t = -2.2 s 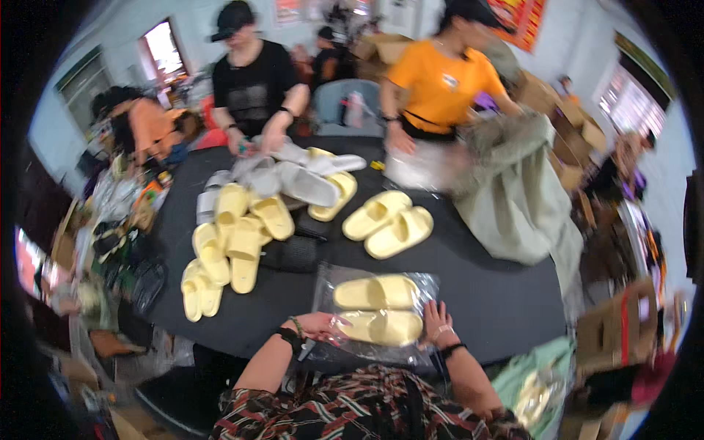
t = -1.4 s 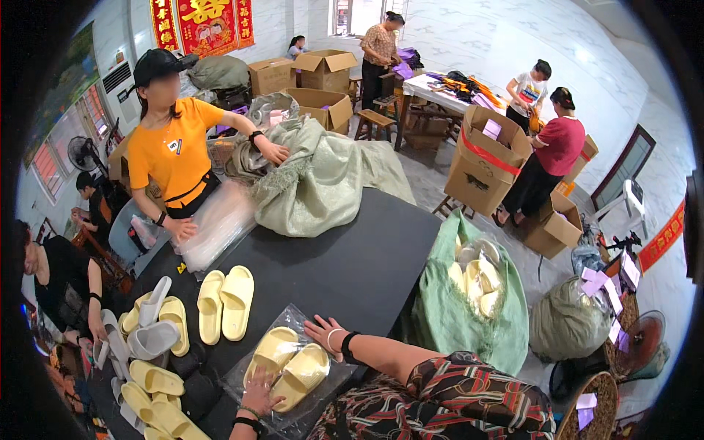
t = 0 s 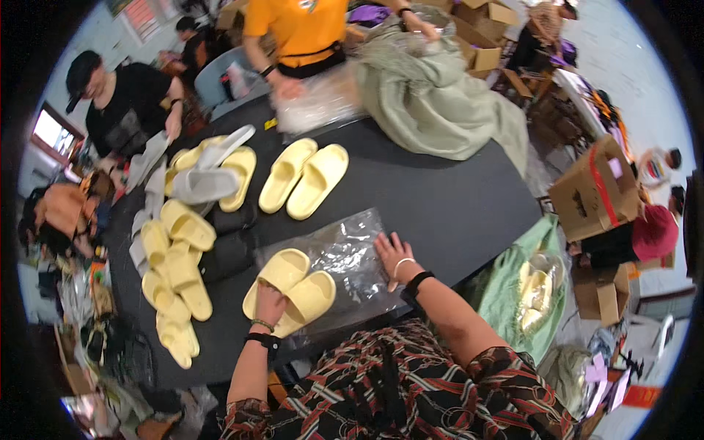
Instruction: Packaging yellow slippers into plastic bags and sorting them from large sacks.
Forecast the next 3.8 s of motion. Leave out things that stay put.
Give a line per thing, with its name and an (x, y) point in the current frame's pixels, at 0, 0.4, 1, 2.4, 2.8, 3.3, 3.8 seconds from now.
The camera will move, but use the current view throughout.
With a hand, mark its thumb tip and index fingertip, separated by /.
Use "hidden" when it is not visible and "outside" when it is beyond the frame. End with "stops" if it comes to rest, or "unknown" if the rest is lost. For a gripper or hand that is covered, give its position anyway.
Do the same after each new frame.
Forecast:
pair of yellow slippers: (289, 294) (212, 322) (344, 262) (296, 317) (238, 300) (181, 272) (181, 272)
left hand: (285, 299)/(283, 295) (213, 328)/(208, 332) (345, 263)/(339, 263) (296, 324)/(292, 327) (234, 307)/(231, 309) (260, 288)/(243, 275) (330, 332)/(316, 301)

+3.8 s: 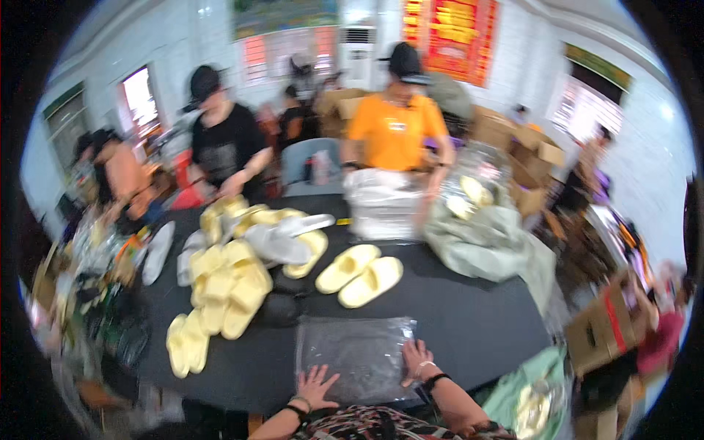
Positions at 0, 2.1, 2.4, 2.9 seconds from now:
left hand: (339, 405)/(338, 375) (332, 395)/(340, 372) (352, 398)/(363, 378) (357, 385)/(364, 374)
right hand: (408, 386)/(407, 345) (494, 407)/(516, 401) (460, 386)/(470, 377) (405, 291)/(404, 278)

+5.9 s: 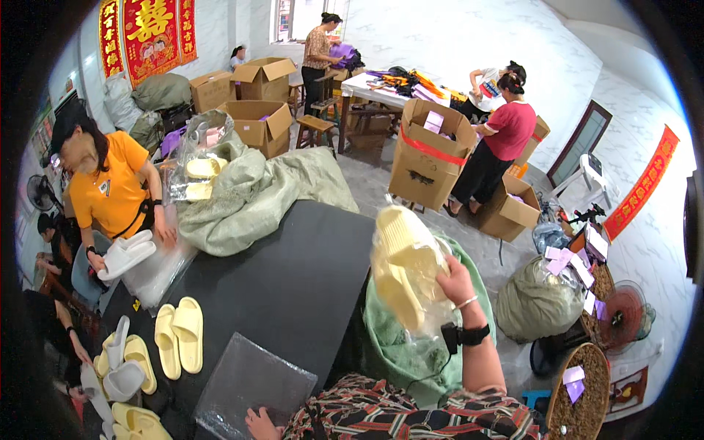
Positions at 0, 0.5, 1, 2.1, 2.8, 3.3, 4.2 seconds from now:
pair of yellow slippers: (405, 264) (270, 226) (286, 303) stops
clear plastic bag: (409, 272) (273, 232) (289, 306) stops
clear plastic bag: hidden (320, 326) (230, 301) (183, 352) (248, 386) (253, 396) (244, 408)
left hand: (271, 412)/(259, 407) (286, 427)/(266, 408) (287, 429)/(266, 410) (273, 410)/(272, 389) (287, 431)/(267, 418) (223, 439)/(222, 431) outside
right hand: (439, 273)/(440, 260) (347, 229)/(331, 207) (321, 305)/(321, 312) (205, 339)/(194, 333) (267, 370)/(263, 366) (259, 364)/(256, 370) (273, 376)/(267, 363)

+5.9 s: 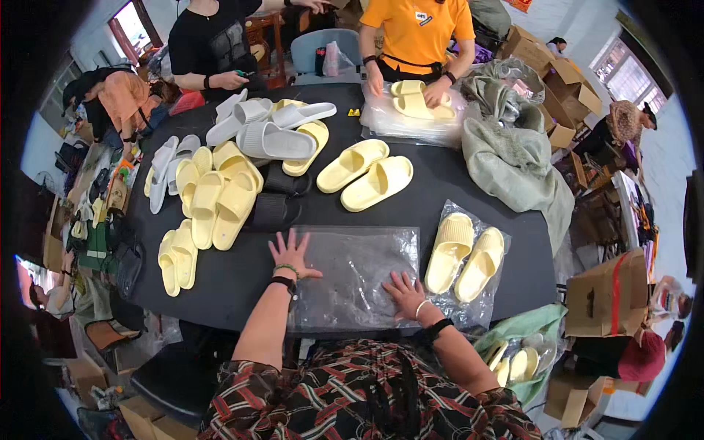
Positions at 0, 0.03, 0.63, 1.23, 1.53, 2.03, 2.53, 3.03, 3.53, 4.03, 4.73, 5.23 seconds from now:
pair of yellow slippers: (464, 258) (464, 258) (464, 258) (464, 258) (464, 258) (482, 267) (416, 270) (340, 271) (342, 269) (367, 273) stops
clear plastic bag: (463, 265) (463, 265) (463, 265) (463, 265) (463, 265) (482, 277) (400, 276) (325, 276) (331, 272) (356, 275) stops
left hand: (322, 279)/(309, 234) (322, 279)/(309, 233) (341, 318)/(351, 268) unknown
right hand: (400, 320)/(385, 284) (400, 320)/(385, 284) (398, 286)/(391, 239) (397, 324)/(391, 282) (452, 303)/(463, 269) (532, 249)/(531, 238) (464, 267)/(462, 253) (377, 289)/(378, 281) (389, 290)/(396, 283) (411, 303)/(418, 296) (413, 316)/(412, 266) unknown

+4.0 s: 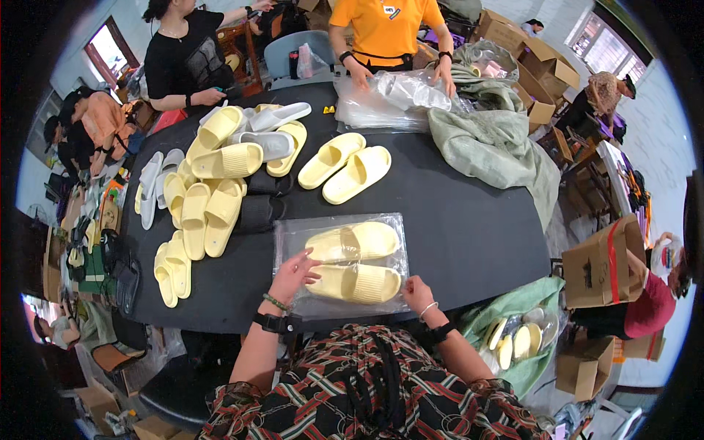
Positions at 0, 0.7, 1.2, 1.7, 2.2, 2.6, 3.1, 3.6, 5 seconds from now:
pair of yellow slippers: (353, 263) (352, 264) (352, 262) (353, 263) (333, 264) (222, 271) (357, 273) (301, 267) (292, 254)
left hand: (309, 261)/(313, 252) (293, 265)/(305, 274) (290, 294)/(297, 294) (331, 281)/(348, 255) (333, 269)/(329, 267) (222, 272)/(218, 272) (354, 279)/(351, 275) (300, 267)/(295, 267) (285, 273)/(287, 266)
right hand: (401, 288)/(408, 281) (406, 302)/(398, 252) unknown

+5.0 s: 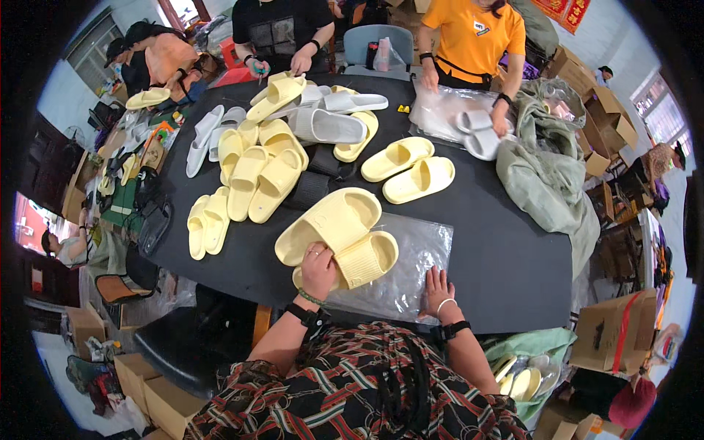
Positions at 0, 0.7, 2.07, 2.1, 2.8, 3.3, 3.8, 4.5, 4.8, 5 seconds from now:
pair of yellow slippers: (338, 240) (292, 197) (250, 150) stops
pair of yellow slippers: (504, 376) hidden (505, 364) (503, 369) (543, 360) (502, 236) (272, 110) (218, 221) (218, 221) hidden
left hand: (329, 257)/(334, 250) (276, 198)/(278, 195) (344, 293)/(358, 267) (344, 294)/(358, 267) (351, 300)/(365, 273) (359, 299)/(369, 277) (372, 289)/(377, 281) (369, 295)/(378, 283) (356, 301)/(368, 277) (350, 300)/(365, 274)

